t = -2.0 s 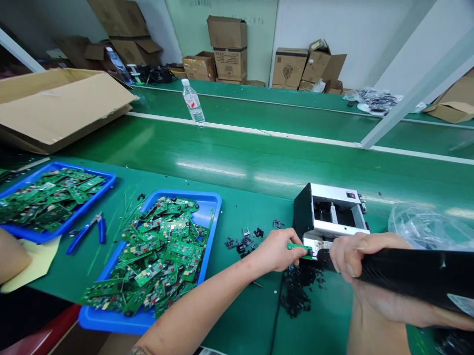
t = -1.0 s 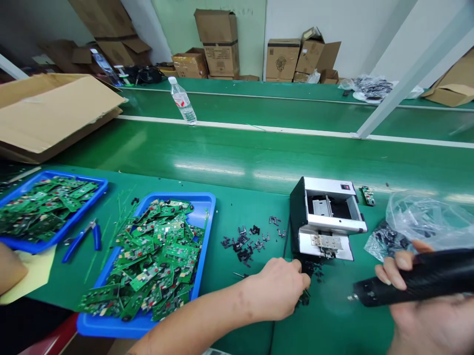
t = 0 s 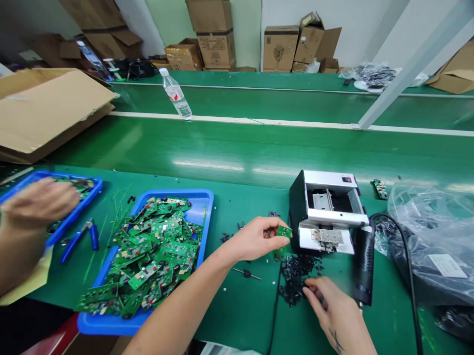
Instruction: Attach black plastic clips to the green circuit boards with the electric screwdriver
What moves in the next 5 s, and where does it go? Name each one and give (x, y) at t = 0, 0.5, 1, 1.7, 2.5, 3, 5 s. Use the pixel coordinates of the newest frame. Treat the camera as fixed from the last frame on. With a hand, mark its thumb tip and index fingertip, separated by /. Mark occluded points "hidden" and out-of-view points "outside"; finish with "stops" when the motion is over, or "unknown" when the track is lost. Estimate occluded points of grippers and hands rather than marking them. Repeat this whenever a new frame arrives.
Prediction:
green circuit board: (283, 238) (304, 277) (306, 278) (304, 276) (305, 276) (306, 275) (292, 239)
black plastic clip: (305, 284) (320, 277) (323, 285) (320, 284) hidden hidden hidden
left hand: (289, 241)/(289, 239) (311, 286)/(326, 274) (313, 285)/(318, 280) (311, 284)/(317, 278) (312, 283)/(318, 277) (313, 281)/(320, 280) (302, 239)/(294, 240)
right hand: (305, 289)/(305, 286) (323, 281)/(321, 278) (325, 289)/(320, 291) (321, 287)/(317, 287) stops

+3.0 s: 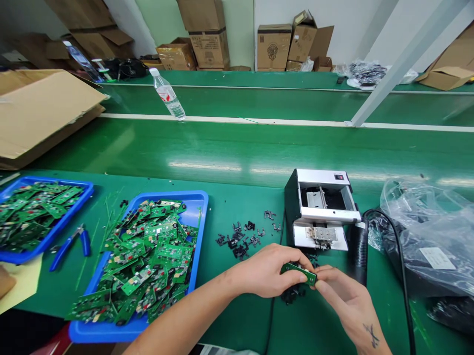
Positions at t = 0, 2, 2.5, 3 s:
black electric screwdriver: (358, 254) hidden (408, 255) (396, 232)
green circuit board: (301, 273) (287, 237) stops
left hand: (308, 279)/(315, 277) (297, 238)/(290, 238) stops

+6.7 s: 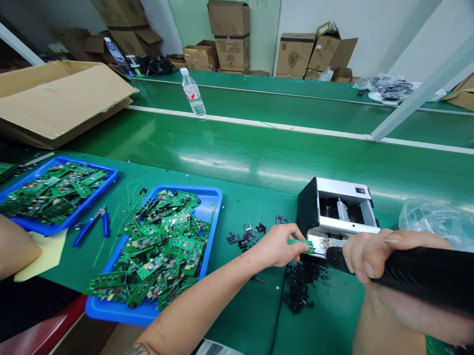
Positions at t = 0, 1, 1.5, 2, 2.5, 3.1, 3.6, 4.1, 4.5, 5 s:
black electric screwdriver: (415, 272) (409, 278) (403, 279) (372, 282) stops
green circuit board: (301, 245) (300, 246) (281, 198) (260, 166) stops
green circuit board: hidden hidden hidden hidden hidden hidden (201, 200) (265, 238) (281, 257) (275, 246)
black plastic clip: hidden hidden hidden hidden hidden (261, 233) (261, 237) (278, 263) (314, 272) (307, 264)
left hand: (311, 247)/(304, 247) (311, 248)/(306, 247) (281, 201)/(280, 200) (244, 181)/(243, 164) (199, 202)/(191, 190) (196, 206)/(196, 198) (201, 197)/(200, 197) (262, 220)/(265, 228) (288, 264)/(282, 261) (282, 254)/(285, 251)
right hand: (445, 278)/(395, 243) (380, 262)/(361, 267) (406, 257)/(397, 257) (375, 263)/(386, 260) (275, 259)/(271, 249) (259, 234)/(263, 227) (260, 241)/(259, 238) (283, 262)/(277, 263) (318, 269)/(312, 263) (309, 265)/(306, 260)

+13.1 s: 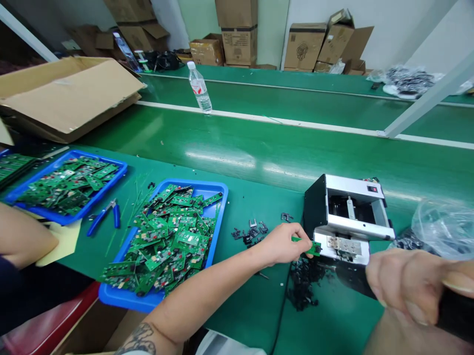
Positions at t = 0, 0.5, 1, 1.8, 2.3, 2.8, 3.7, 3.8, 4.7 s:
black electric screwdriver: hidden (461, 278) (452, 268) (472, 283) (385, 279) stops
green circuit board: (307, 246) (310, 244) (310, 243) (294, 229) (284, 227) (282, 239) (304, 294) stops
left hand: (312, 246)/(307, 247) (317, 242)/(309, 244) (316, 241)/(310, 245) (301, 233)/(297, 231) (294, 227)/(286, 228) (295, 236)/(289, 243) (310, 296)/(307, 294) (311, 297)/(308, 293) (308, 294)/(312, 295)

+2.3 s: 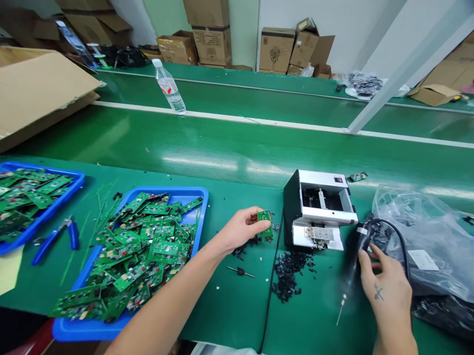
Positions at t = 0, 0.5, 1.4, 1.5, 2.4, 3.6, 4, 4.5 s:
green circuit board: (264, 225) (263, 236) (287, 286) (287, 285) (286, 283) (285, 275) stops
black plastic clip: hidden hidden hidden hidden (299, 288) (298, 281) stops
left hand: (273, 223)/(266, 226) (274, 232)/(270, 240) (292, 287)/(290, 285) (293, 287)/(291, 284) (290, 285)/(294, 285) (291, 276)/(295, 278) (290, 275)/(295, 276) (294, 274)/(296, 274)
right hand: (362, 252)/(368, 247) (300, 297)/(301, 286) (304, 294)/(300, 291) (304, 293)/(301, 292) (302, 294)/(300, 297) (301, 284)/(296, 281) (302, 279)/(298, 278) (304, 286)/(302, 284)

